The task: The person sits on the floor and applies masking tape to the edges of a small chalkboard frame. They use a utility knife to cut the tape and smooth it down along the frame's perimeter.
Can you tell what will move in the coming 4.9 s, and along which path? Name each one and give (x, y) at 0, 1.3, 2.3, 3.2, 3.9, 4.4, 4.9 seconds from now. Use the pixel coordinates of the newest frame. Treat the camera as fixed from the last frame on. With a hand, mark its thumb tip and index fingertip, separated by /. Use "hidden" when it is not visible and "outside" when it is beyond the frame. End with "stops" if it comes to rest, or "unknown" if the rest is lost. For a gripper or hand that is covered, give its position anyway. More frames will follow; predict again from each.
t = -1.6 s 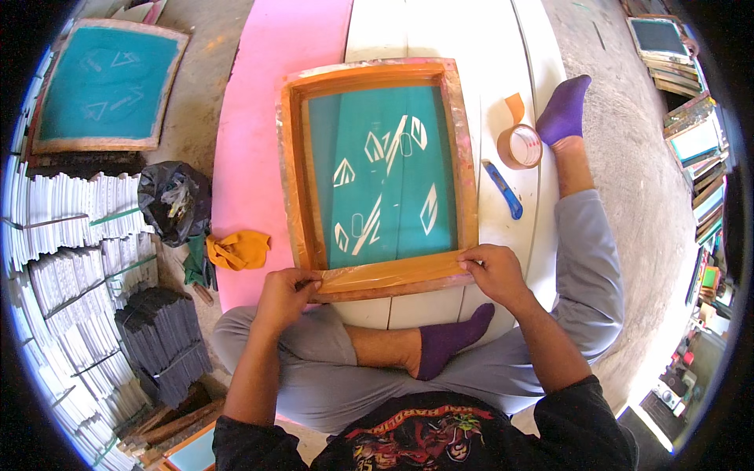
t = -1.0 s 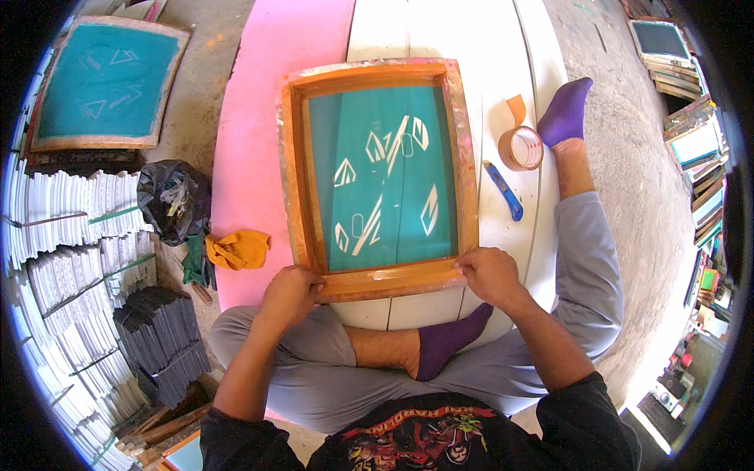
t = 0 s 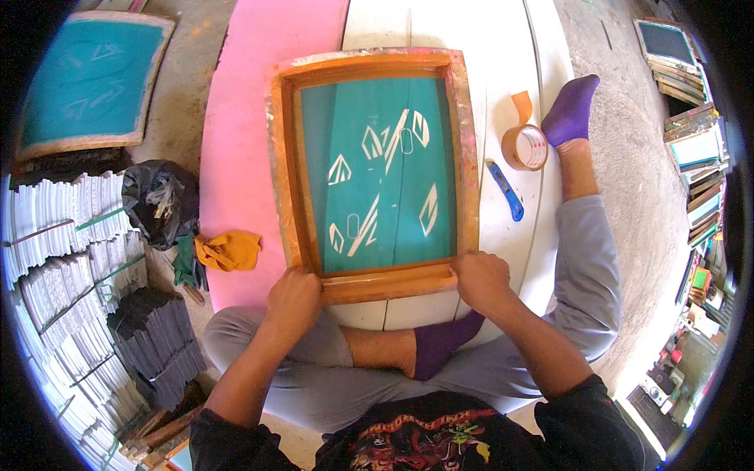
wooden frame with green screen: (376, 174) (377, 172) (374, 140) stops
strip of brown tape: (386, 281) (389, 282) (386, 247) (384, 244) (387, 249) stops
left hand: (310, 295)/(309, 293) (320, 287)/(309, 275) (319, 263)/(323, 249) (311, 269)/(333, 252) (370, 283)/(403, 246) (339, 295)/(348, 247) (327, 266)/(312, 245)
right hand: (460, 275)/(460, 273) (460, 262)/(464, 261) (451, 246)/(447, 231) (456, 251)/(443, 241) (429, 262)/(402, 242) (458, 259)/(453, 218) (445, 248)/(445, 229)

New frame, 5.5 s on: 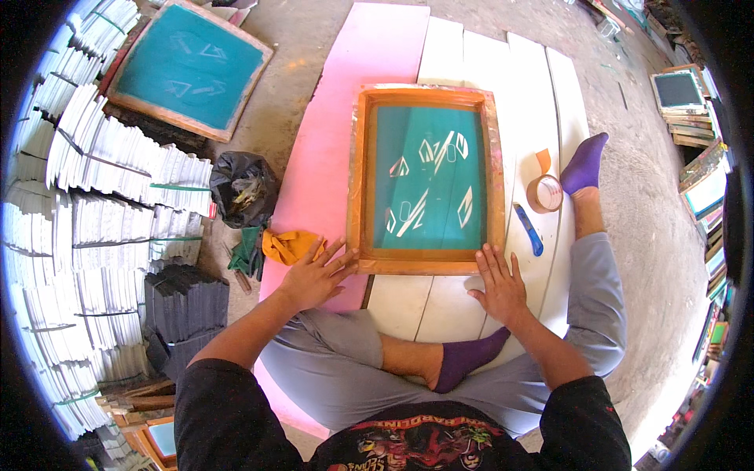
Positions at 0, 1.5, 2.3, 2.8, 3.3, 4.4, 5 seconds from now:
wooden frame with green screen: (426, 179) (428, 177) (429, 176) (401, 175) (401, 176) (411, 186) (420, 196)
left hand: (341, 291)/(358, 261) (368, 270)/(374, 250) (368, 258)/(370, 249) (314, 213)/(308, 200) (356, 234)/(332, 246) (327, 210)/(314, 223) (350, 224)/(325, 196)
right hand: (470, 293)/(478, 254) (397, 277)/(399, 253) (486, 231)/(509, 221) (420, 256)/(439, 258) (508, 168)/(498, 142) (517, 187)/(524, 195) (470, 263)/(481, 235)

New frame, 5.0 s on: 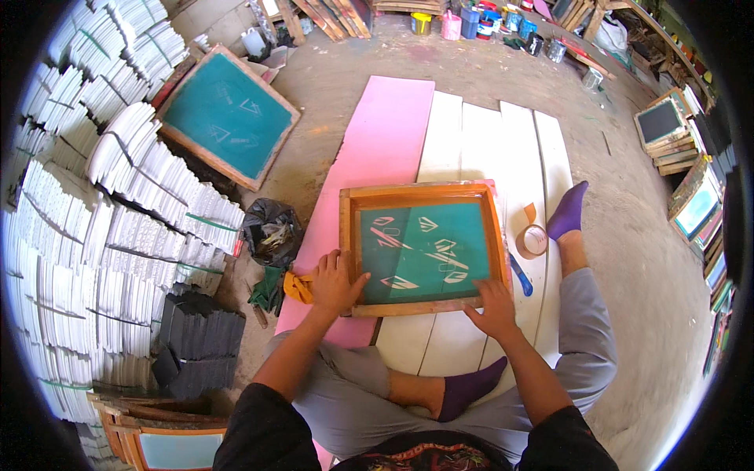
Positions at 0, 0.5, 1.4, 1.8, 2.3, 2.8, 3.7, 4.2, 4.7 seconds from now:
roll of brown tape: (531, 241) (531, 241) (531, 241) (531, 241) (531, 241) (525, 243) (512, 310) (482, 305) (488, 314)
left hand: (363, 272)/(343, 247) (362, 293)/(338, 265) (364, 294)/(341, 263) (366, 289)/(345, 259) (353, 313)/(352, 303) (370, 309)/(360, 288) (517, 273)/(503, 256) (499, 270)/(487, 259) (449, 275)/(435, 266)
right hand: (467, 306)/(477, 281) (375, 233)/(373, 214) (395, 225)/(396, 206) (446, 290)/(456, 273) (457, 321)/(462, 309) (522, 216)/(533, 221) (504, 276)/(498, 270) (496, 310)/(531, 256) (467, 317)/(490, 294)

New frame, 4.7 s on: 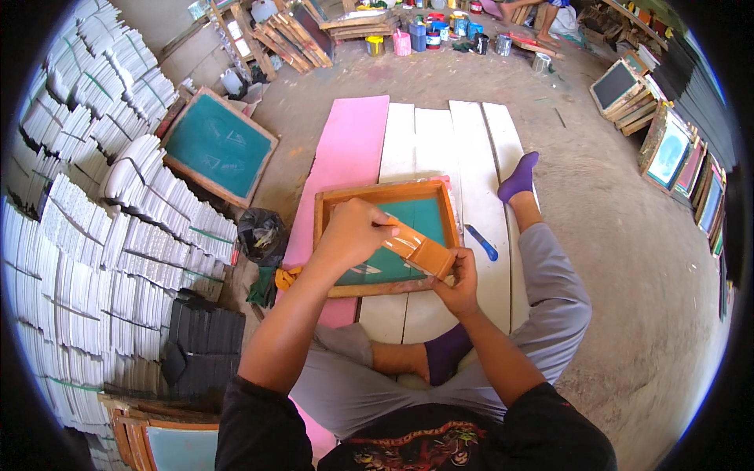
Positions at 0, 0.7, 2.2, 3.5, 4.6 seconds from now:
roll of brown tape: (435, 260) (413, 276) (496, 283) (494, 278) (481, 276)
left hand: (393, 229)/(382, 226) (334, 279)/(334, 285) (324, 299)/(324, 302) (331, 296)/(324, 302) (329, 294)/(322, 302)
right hand: (429, 278)/(445, 253) (416, 293)/(404, 265) (488, 289)/(490, 278) (481, 279)/(492, 277) (471, 286)/(477, 275)

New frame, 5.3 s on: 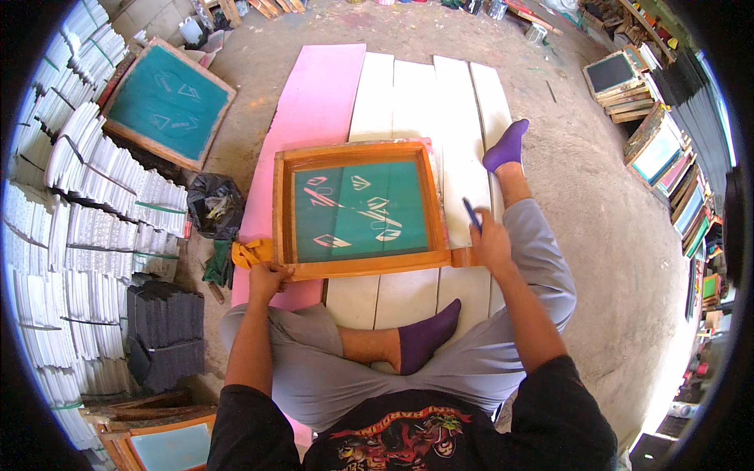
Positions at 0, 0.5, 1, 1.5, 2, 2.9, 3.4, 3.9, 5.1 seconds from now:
roll of brown tape: (467, 257) (467, 257) (467, 257) (467, 257) (470, 257) (472, 255) (472, 255) (472, 255) (481, 179)
blue utility knife: (474, 217) (451, 265) (451, 264) (453, 274) (475, 242) (451, 265) (447, 266) (452, 285) (475, 191)
left hand: (291, 269)/(284, 275) (291, 267)/(284, 273) (292, 267)/(285, 273) (292, 266)/(285, 273) (293, 263)/(286, 270) (292, 266)/(285, 273) (291, 266)/(285, 273) (292, 263)/(285, 271) (290, 254)/(279, 253)
right hand: (472, 227)/(477, 217) (453, 277)/(455, 259) (452, 276)/(455, 258) (454, 290)/(455, 274) (475, 253)/(480, 237) (452, 279)/(456, 259) (450, 284)/(451, 266) (455, 300)/(457, 280) (468, 195)/(477, 190)

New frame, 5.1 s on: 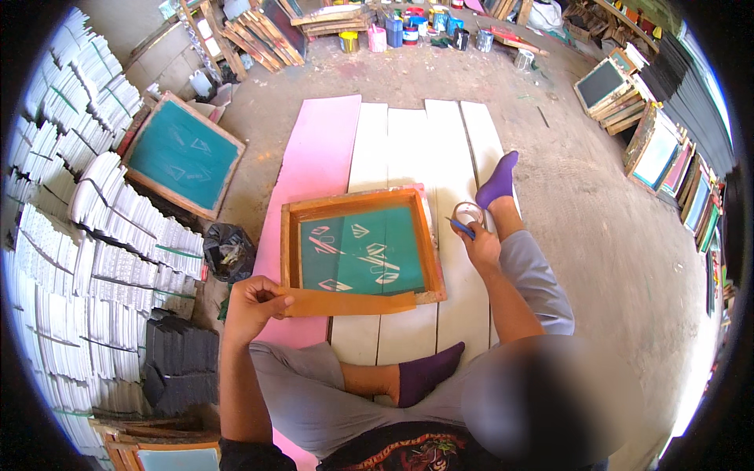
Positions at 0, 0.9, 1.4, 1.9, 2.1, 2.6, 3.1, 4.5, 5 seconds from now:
blue utility knife: (464, 230) (463, 251) stops
strip of brown tape: (348, 304) (321, 281) (310, 269) (350, 283) (355, 284) (359, 288) (361, 293) (365, 294) (363, 301)
left hand: (287, 300)/(278, 299) (297, 289)/(286, 283) (212, 250)/(208, 249) (265, 280)/(262, 280) (276, 284)/(273, 284) (289, 297)/(284, 294) (291, 300)/(282, 294) (295, 307)/(294, 303) (296, 311)/(295, 307)
right hand: (458, 235)/(467, 229) (341, 297)/(333, 277) (411, 290)/(409, 284) (451, 271)/(452, 271) (446, 273)/(451, 273) (446, 271)/(447, 269) (443, 276)/(446, 275) (448, 281)/(446, 276) (444, 288)/(442, 285)

